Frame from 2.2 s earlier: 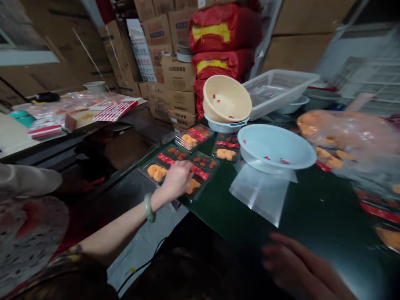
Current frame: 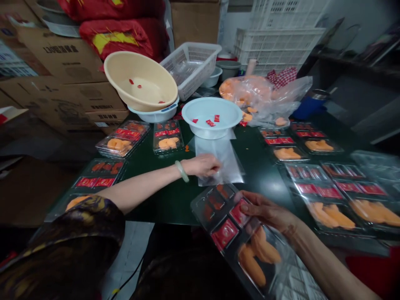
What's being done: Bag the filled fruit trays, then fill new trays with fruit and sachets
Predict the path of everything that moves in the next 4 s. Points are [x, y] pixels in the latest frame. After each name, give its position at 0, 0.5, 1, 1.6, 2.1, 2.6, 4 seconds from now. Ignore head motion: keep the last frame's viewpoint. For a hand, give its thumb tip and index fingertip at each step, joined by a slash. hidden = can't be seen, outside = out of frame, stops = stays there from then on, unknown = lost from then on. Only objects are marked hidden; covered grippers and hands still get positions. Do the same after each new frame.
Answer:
clear tray of orange fruit and red sachets: [241, 238] [247, 232] [236, 233] [228, 230] [206, 194] [206, 178] [156, 177]
clear plastic bag: [219, 160] [219, 165] [219, 171] [218, 169] [206, 169] [205, 170] [153, 176]
left hand: [216, 172]/[213, 176] [221, 186]/[225, 191] [208, 180]/[201, 186] [195, 184]/[197, 187] [186, 188]/[187, 189] [188, 193]/[190, 199] [136, 239]/[144, 239]
right hand: [242, 207]/[235, 203] [251, 208]/[246, 184] [246, 212]/[241, 187] [243, 209]/[241, 187] [221, 183]/[228, 180] [211, 205]/[214, 199] [151, 201]/[148, 203]

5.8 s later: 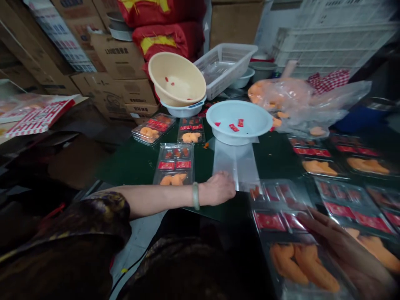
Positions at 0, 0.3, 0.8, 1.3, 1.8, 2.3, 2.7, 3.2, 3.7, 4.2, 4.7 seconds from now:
clear tray of orange fruit and red sachets: hidden [295, 251] [274, 253] [268, 247] [271, 238] [256, 228] [256, 223] [244, 218] [247, 217] [240, 208] [236, 190]
clear plastic bag: [236, 166] [236, 165] [237, 163] [238, 165] [238, 162] [237, 161] [240, 165] [238, 168] [237, 168] [236, 172] [235, 175]
left hand: [227, 189]/[227, 187] [234, 190]/[234, 188] [244, 181]/[231, 175] [234, 178]/[232, 179] [237, 179]/[244, 184] [235, 177]/[242, 181] [229, 173]/[225, 170] [223, 165]/[221, 170] [217, 169]/[219, 174] [219, 195]/[224, 198] [227, 192]/[236, 191]

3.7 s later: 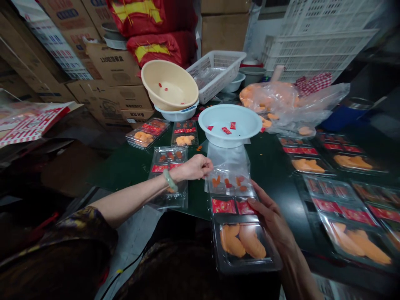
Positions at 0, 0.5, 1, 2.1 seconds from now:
clear tray of orange fruit and red sachets: [238, 217] [232, 208] [227, 190] [217, 157]
clear plastic bag: [228, 169] [226, 172] [226, 175] [218, 161]
left hand: [209, 171]/[210, 175] [211, 195]/[216, 199] [218, 192]/[227, 192] [206, 174]/[200, 160]
right hand: [249, 197]/[249, 180] [244, 189]/[250, 188] [234, 222]/[230, 204] [215, 168]/[221, 172]

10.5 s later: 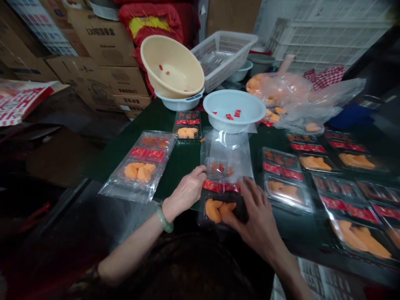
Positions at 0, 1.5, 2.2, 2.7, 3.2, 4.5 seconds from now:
clear tray of orange fruit and red sachets: [221, 192] [226, 166] [216, 162] [182, 155] [139, 162] [139, 158]
clear tray of orange fruit and red sachets: [284, 178] [284, 178] [284, 178] [284, 178] [284, 178] [310, 186]
clear plastic bag: [226, 160] [225, 167] [216, 163] [183, 159] [138, 166] [136, 165]
clear plastic bag: hidden hidden [246, 167] [246, 167] [246, 167] [234, 164]
left hand: [202, 179]/[206, 186] [190, 196]/[189, 192] [194, 193]/[190, 182] [177, 165]/[174, 154] [124, 167]/[116, 154] [230, 196]/[231, 190]
right hand: [228, 209]/[235, 184] [214, 182]/[213, 183] [216, 181]/[215, 183] [216, 196]/[205, 187] [275, 176]/[269, 167] [325, 181]/[324, 182]

